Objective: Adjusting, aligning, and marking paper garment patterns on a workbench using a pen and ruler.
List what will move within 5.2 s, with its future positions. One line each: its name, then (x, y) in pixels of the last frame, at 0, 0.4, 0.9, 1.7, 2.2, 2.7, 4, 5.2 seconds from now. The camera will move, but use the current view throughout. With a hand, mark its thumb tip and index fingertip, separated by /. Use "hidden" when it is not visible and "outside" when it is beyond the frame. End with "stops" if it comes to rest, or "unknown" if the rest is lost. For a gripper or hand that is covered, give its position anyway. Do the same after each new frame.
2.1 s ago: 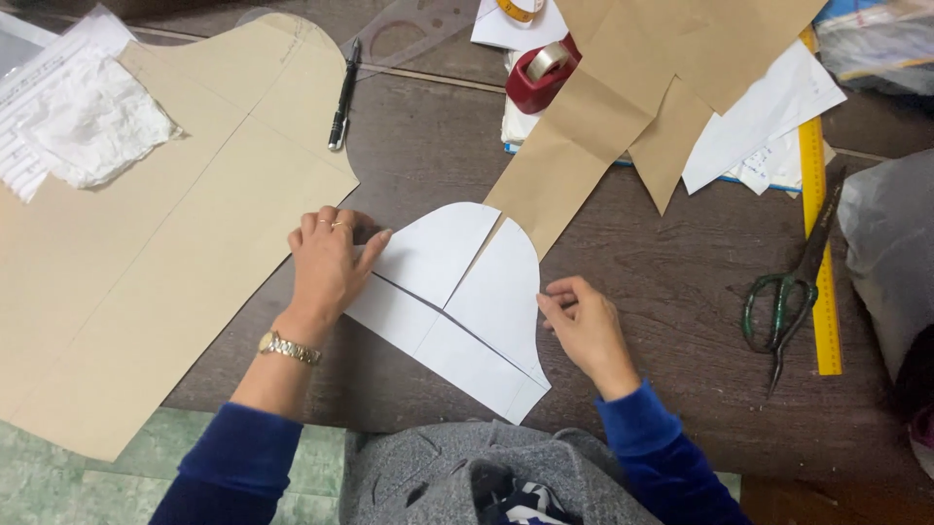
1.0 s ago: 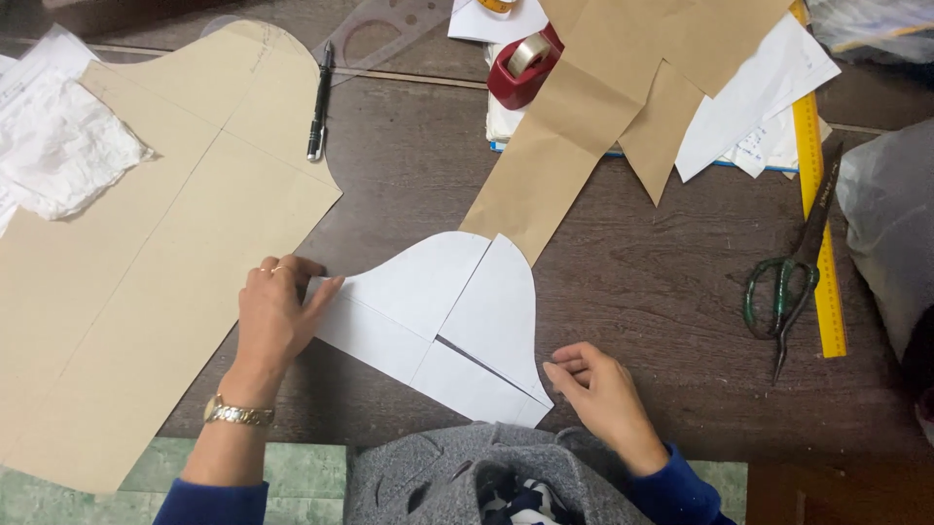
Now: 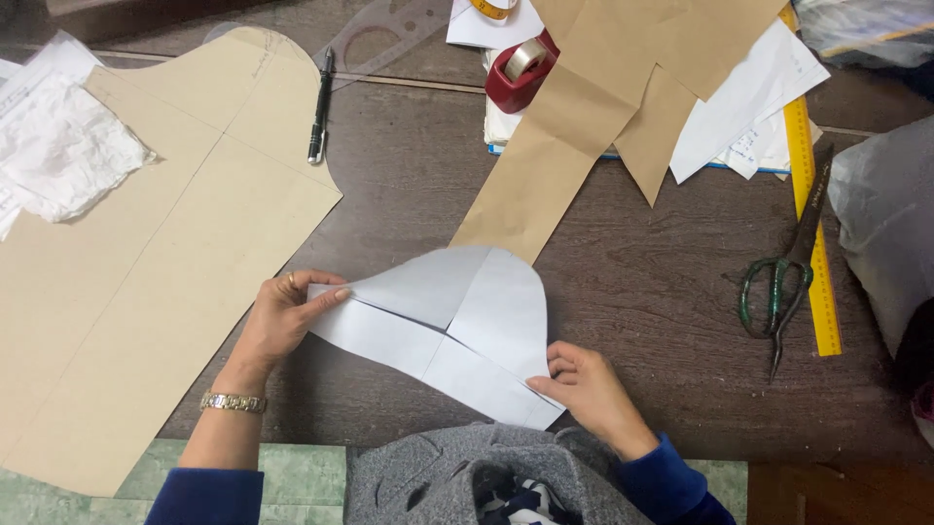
white slashed sleeve pattern: (450, 330) (470, 293) (471, 291) (472, 286) (478, 293) stops
left hand: (345, 293)/(347, 287) (369, 262)/(365, 253) (373, 254)/(368, 239) (440, 328)/(432, 286) (451, 339)/(447, 300) (458, 342)/(456, 303) (497, 332)/(465, 303) (494, 321)/(464, 296)
right hand: (528, 381)/(530, 372) (555, 345)/(559, 325) (558, 329)/(564, 314) (565, 284)/(569, 274) (566, 251)/(561, 247) (535, 194)/(532, 188) (508, 204)/(521, 198) (519, 205)/(529, 198)

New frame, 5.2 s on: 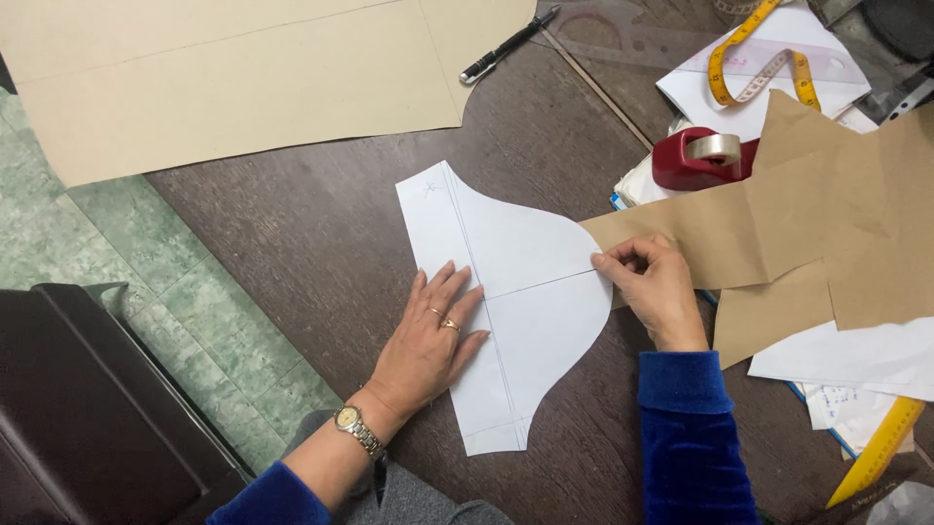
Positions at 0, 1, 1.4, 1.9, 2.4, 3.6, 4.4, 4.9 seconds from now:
left hand: (486, 332)/(480, 289) (488, 333)/(486, 291) (490, 334)/(487, 294) (489, 333)/(495, 290) (491, 333)/(503, 291) (489, 333)/(501, 292) (492, 332)/(503, 289) (489, 327)/(504, 284)
right hand: (596, 258)/(608, 261) (599, 258)/(609, 259) (605, 250)/(609, 260) stops

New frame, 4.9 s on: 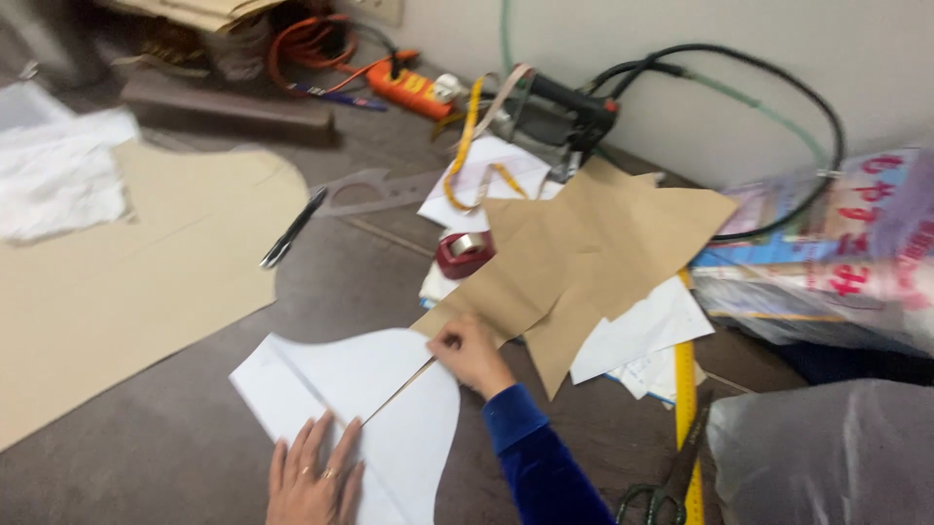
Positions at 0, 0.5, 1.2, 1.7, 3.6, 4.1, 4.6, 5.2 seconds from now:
white slashed sleeve pattern: (365, 416) (349, 406) (366, 439) (344, 461) (202, 410) stops
large irregular brown paper sheet: (613, 248) (613, 248) (613, 248) (613, 248) (700, 435) (673, 464) (651, 487) (638, 487)
smaller creased brown paper piece: (489, 303) (489, 303) (489, 303) (489, 303) (489, 303) (545, 435) (453, 111) (444, 137)
left hand: (360, 466)/(355, 422) (265, 422)/(275, 405) (250, 361)/(210, 348) (250, 385)/(233, 379) (425, 360)/(444, 365) (524, 411)/(509, 386) (447, 275)/(478, 262) (488, 407)/(476, 280)
right hand: (431, 344)/(437, 351) (479, 336)/(480, 340) (497, 386)/(495, 384) (445, 415)/(443, 412) outside unknown

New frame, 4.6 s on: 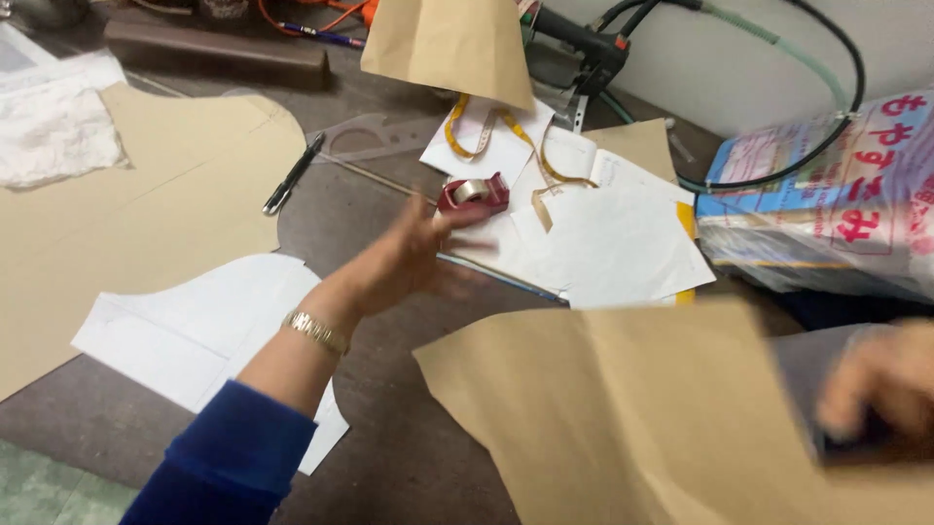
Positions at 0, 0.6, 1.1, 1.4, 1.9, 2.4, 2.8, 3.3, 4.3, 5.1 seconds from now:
white slashed sleeve pattern: (212, 335) (212, 335) (212, 335) (212, 335) (212, 335) (212, 335) (212, 335) (212, 335) (212, 335) (180, 340)
large irregular brown paper sheet: (642, 423) (620, 426) (603, 363) (607, 432) (577, 398) (484, 375) (476, 382) (472, 378) (423, 371) (481, 347)
smaller creased brown paper piece: (450, 44) (439, 77) stops
left hand: (443, 210)/(475, 203) (486, 344)/(473, 220) (459, 372)/(458, 233) (500, 417)/(545, 265) (405, 388)/(400, 389) (336, 364)/(310, 381) (342, 368)/(313, 386) (345, 368)/(302, 382) (248, 338)/(226, 323) (65, 359)/(78, 381)
right hand: (904, 435)/(915, 392) (798, 475)/(758, 481) (821, 469)/(843, 434) (766, 467)/(761, 479) (756, 247)/(788, 277) (645, 256)/(703, 228) (615, 269)/(670, 241) (622, 271)/(673, 235) (377, 363)/(382, 323) (288, 254)/(302, 255)

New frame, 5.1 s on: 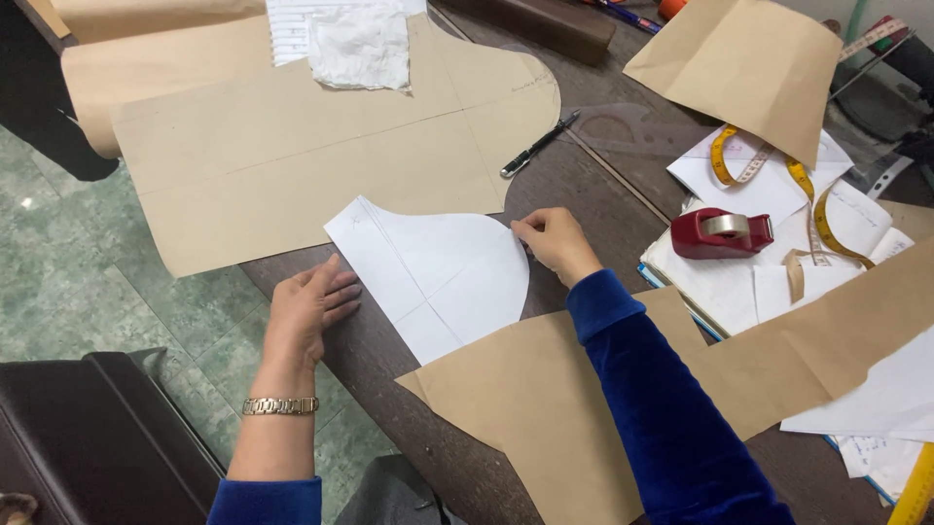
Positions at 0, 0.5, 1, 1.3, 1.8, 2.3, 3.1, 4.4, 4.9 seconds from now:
white slashed sleeve pattern: (435, 280) (423, 274) (471, 270) (613, 468) (613, 504) (612, 493) (624, 489) (608, 474) (525, 383)
large irregular brown paper sheet: (613, 394) (613, 394) (613, 394) (613, 394) (613, 394) (613, 394) (613, 394) (722, 398) (677, 386)
left hand: (340, 255)/(329, 271) (386, 277)/(369, 265) (400, 252)/(375, 237) (531, 415)/(511, 393) (542, 459)/(516, 430) (538, 443)/(517, 417) (530, 442)/(518, 426) (522, 432)/(512, 429) (456, 358)/(439, 344)
right hand: (514, 225)/(520, 228) (496, 235)/(499, 230) (611, 210)/(622, 209) (661, 364)/(673, 352) (668, 419)/(677, 405) (664, 406)/(676, 396) (671, 406)/(674, 400) (753, 369)/(768, 345) (707, 351)/(718, 351)

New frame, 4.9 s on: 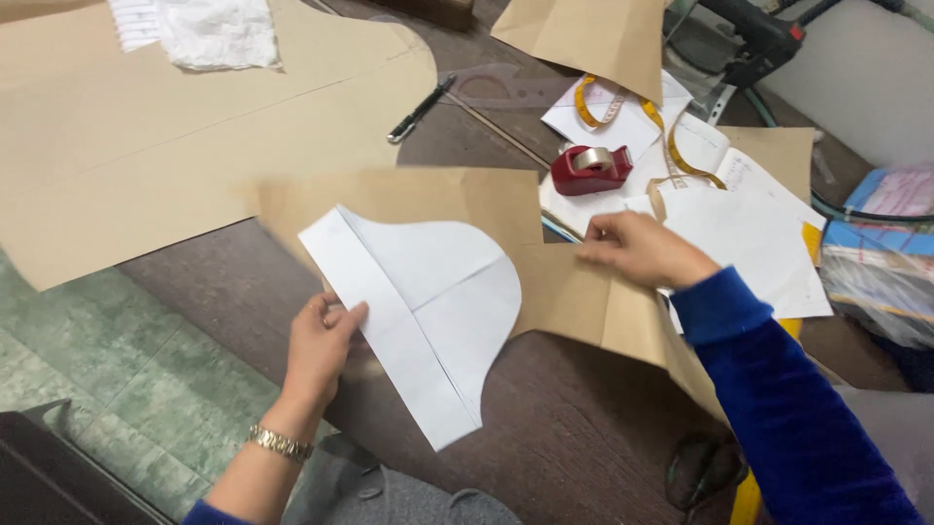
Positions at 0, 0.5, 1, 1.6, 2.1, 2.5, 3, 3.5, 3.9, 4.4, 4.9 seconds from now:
white slashed sleeve pattern: (420, 309) (446, 324) (449, 327) (454, 325) (474, 320) (473, 340) (469, 344) (463, 345) stops
large irregular brown paper sheet: (533, 270) (516, 296) (504, 303) stops
left hand: (361, 308)/(347, 302) (395, 291)/(385, 286) (405, 303)/(390, 292) (414, 322)/(400, 312) (428, 320)/(427, 317) (434, 359)/(427, 358) (425, 359)/(418, 365) (419, 355)/(414, 365) (420, 356)/(415, 364) (418, 364)/(417, 374) (413, 368)/(411, 378)
right hand: (579, 257)/(591, 258) (579, 395)/(583, 401) (546, 336)/(567, 327) (521, 289)/(529, 288) (531, 259)/(536, 256) (542, 288)/(544, 283) (554, 326)/(565, 325) (557, 326)/(566, 336) (563, 329)/(571, 341) (566, 334)/(573, 344) (559, 330)/(567, 340)

